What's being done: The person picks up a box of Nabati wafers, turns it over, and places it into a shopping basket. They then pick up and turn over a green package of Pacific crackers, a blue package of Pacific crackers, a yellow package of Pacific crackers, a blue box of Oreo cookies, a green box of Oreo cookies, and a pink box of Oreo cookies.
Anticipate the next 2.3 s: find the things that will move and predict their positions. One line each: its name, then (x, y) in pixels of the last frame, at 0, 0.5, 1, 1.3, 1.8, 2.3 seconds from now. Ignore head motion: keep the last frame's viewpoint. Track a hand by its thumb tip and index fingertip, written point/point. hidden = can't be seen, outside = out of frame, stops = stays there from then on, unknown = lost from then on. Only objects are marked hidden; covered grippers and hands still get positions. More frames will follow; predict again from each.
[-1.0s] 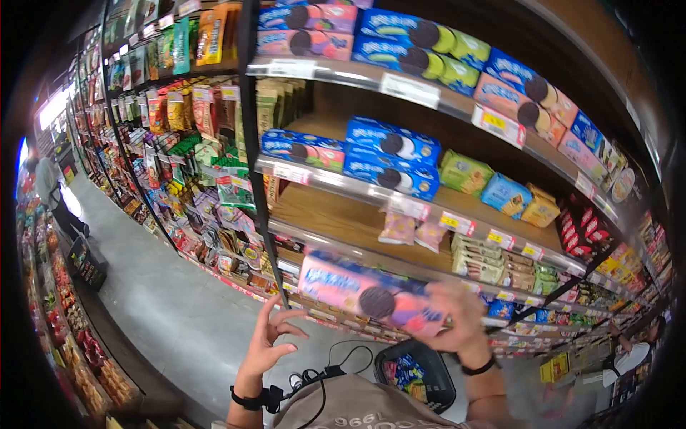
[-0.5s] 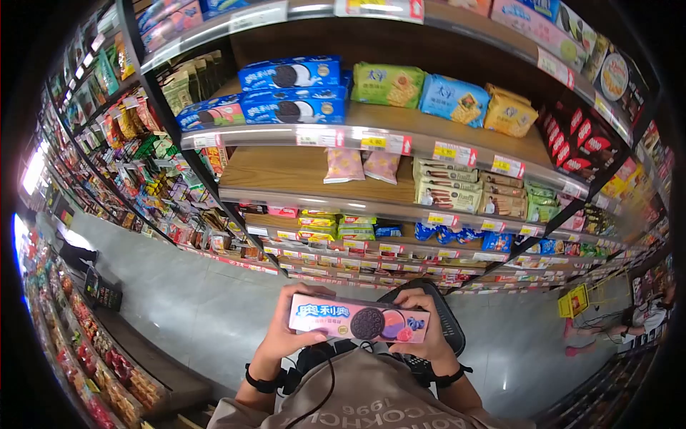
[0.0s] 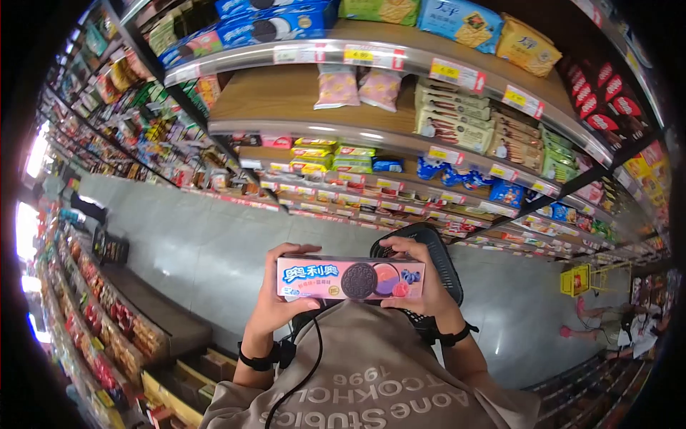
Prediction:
pink Oreo cookie box: (350, 280) (342, 284) (326, 282) (310, 292) (326, 289) (326, 287)
left hand: (322, 308)/(295, 245) (322, 314)/(267, 232) (303, 323)/(271, 250) (291, 324)/(257, 258) (310, 314)/(284, 276) (309, 311)/(282, 272)
right hand: (382, 308)/(397, 251) (372, 304)/(386, 249) (359, 304)/(365, 260) (347, 313)/(349, 269) (358, 307)/(367, 267) (359, 307)/(371, 268)

